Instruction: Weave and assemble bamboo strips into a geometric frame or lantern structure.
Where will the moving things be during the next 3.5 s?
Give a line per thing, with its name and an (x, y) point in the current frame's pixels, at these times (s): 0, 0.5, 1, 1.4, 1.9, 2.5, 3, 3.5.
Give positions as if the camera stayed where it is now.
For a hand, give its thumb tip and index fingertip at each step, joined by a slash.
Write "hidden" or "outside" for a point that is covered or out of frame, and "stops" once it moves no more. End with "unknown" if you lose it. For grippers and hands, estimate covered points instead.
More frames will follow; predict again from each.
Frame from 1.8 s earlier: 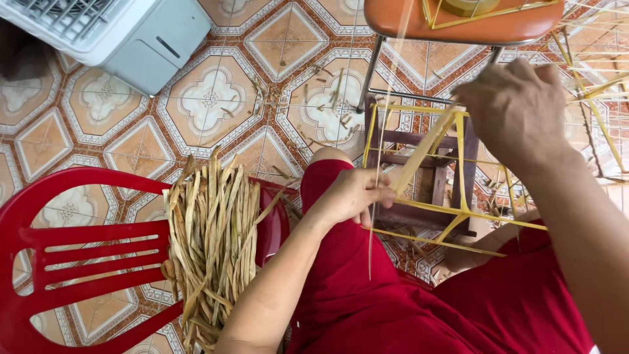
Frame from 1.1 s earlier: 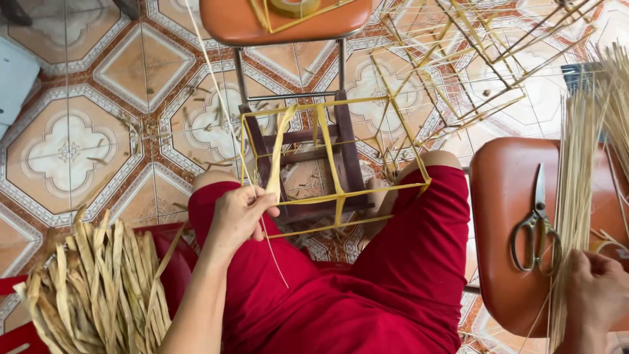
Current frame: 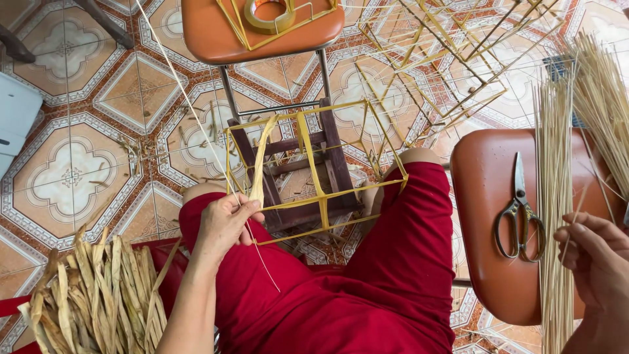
yellow wire box frame: (314, 167) (313, 165) (309, 165) (306, 165) (304, 160) (310, 164) (302, 164) (307, 159)
flat dried fiber strip: (261, 157) (259, 158) (253, 153) (248, 158) (246, 155) (251, 161) (281, 206) (270, 152)
thin bamboo stick: (206, 138) (205, 138) (226, 156) (228, 162) (224, 161) (230, 159) (225, 163) (228, 168)
thin bamboo stick: (572, 224) (530, 193) (315, 134) (257, 150) (250, 160) (248, 153) (234, 164) (238, 155)
left hand: (255, 203)/(255, 210) (254, 202)/(257, 206) (250, 195)/(253, 197) (248, 195)/(250, 197) (247, 193)/(242, 192) (251, 197)/(260, 199) (254, 209)/(253, 199) (263, 195)/(260, 202)
right hand: (581, 228)/(573, 226) (564, 167)/(559, 171) (351, 78)/(347, 77) (253, 133)/(256, 135) (259, 156)/(257, 155) (262, 196)/(259, 188) (293, 198)/(290, 213) (287, 216)/(284, 197)

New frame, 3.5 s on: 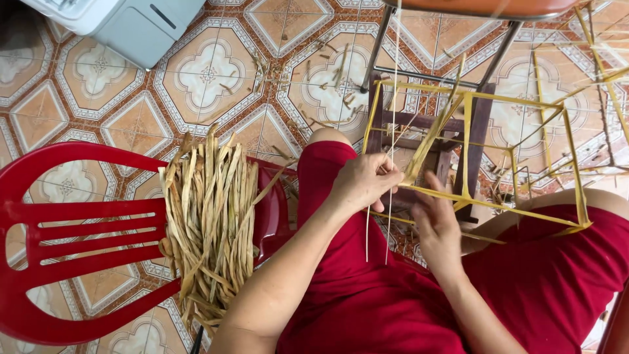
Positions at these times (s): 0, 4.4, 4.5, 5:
flat dried fiber strip: (432, 133) (416, 129) (417, 128) (405, 135)
thin bamboo stick: (377, 133) (360, 130) stops
left hand: (402, 176)/(393, 181) (399, 167)/(399, 174) (399, 167)/(400, 173) (399, 165)/(400, 169)

